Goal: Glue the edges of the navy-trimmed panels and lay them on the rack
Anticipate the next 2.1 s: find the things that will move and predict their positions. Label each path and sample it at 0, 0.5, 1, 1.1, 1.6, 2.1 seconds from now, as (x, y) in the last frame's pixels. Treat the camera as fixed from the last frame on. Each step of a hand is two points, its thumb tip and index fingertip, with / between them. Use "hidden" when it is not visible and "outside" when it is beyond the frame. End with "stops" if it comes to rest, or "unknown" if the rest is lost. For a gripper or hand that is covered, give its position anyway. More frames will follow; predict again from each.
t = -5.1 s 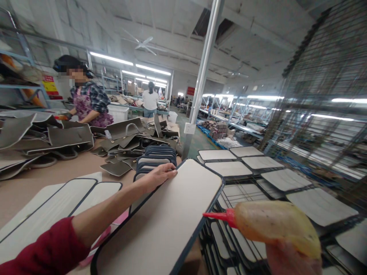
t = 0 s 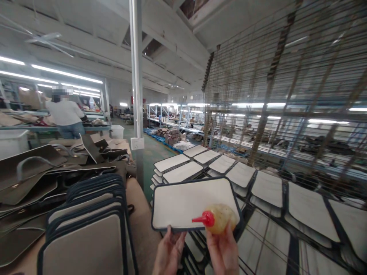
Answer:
yellow glue bottle with red nozzle: (219, 218) (219, 220) (249, 244) (275, 237) (312, 221) (315, 225)
navy-trimmed white panel: (194, 203) (199, 203) (190, 214) (188, 215) (190, 227) (189, 230)
left hand: (172, 227)/(174, 226) (183, 220)/(181, 202) (187, 195)/(192, 182) (187, 196)/(193, 184) (193, 204)/(202, 198) (193, 206)/(202, 197)
right hand: (229, 221)/(223, 213) (232, 222)/(225, 215) (273, 244)/(261, 234) (293, 240)/(280, 228) (328, 227)/(324, 213) (331, 232)/(321, 211)

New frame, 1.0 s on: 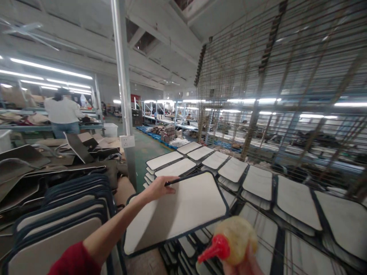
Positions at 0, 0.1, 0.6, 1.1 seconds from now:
yellow glue bottle with red nozzle: (234, 239) (259, 230) (293, 214) (296, 218)
navy-trimmed white panel: (178, 212) (175, 213) (173, 226) (172, 229)
left hand: (174, 193)/(181, 179) (175, 194)/(182, 181) (177, 203)/(188, 195) (176, 204)/(188, 195)
right hand: (256, 238)/(246, 228) (275, 233)/(265, 222) (307, 220)/(305, 206) (310, 225)/(303, 203)

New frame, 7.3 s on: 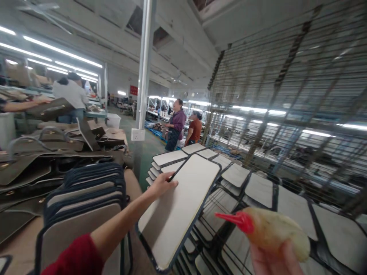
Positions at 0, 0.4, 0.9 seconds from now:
yellow glue bottle with red nozzle: (272, 231) (256, 204) (239, 211)
navy-trimmed white panel: (179, 208) (186, 214) (188, 217)
left hand: (180, 183)/(181, 179) (188, 191)/(186, 189) (186, 197)/(191, 192)
right hand: (289, 235)/(280, 225) (260, 210)/(275, 201) (242, 220)/(252, 208)

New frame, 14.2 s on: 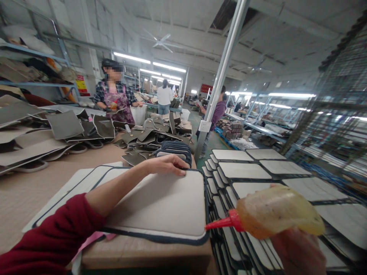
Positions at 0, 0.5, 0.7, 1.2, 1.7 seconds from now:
yellow glue bottle with red nozzle: hidden (282, 219) (285, 221) (282, 213) (280, 210)
navy-trimmed white panel: (143, 205) (149, 202) (153, 203) (162, 205) (169, 207)
left hand: (190, 177)/(192, 180) (185, 167)/(188, 170) (186, 164)/(187, 166) (190, 162)/(189, 162) (197, 158)/(192, 159)

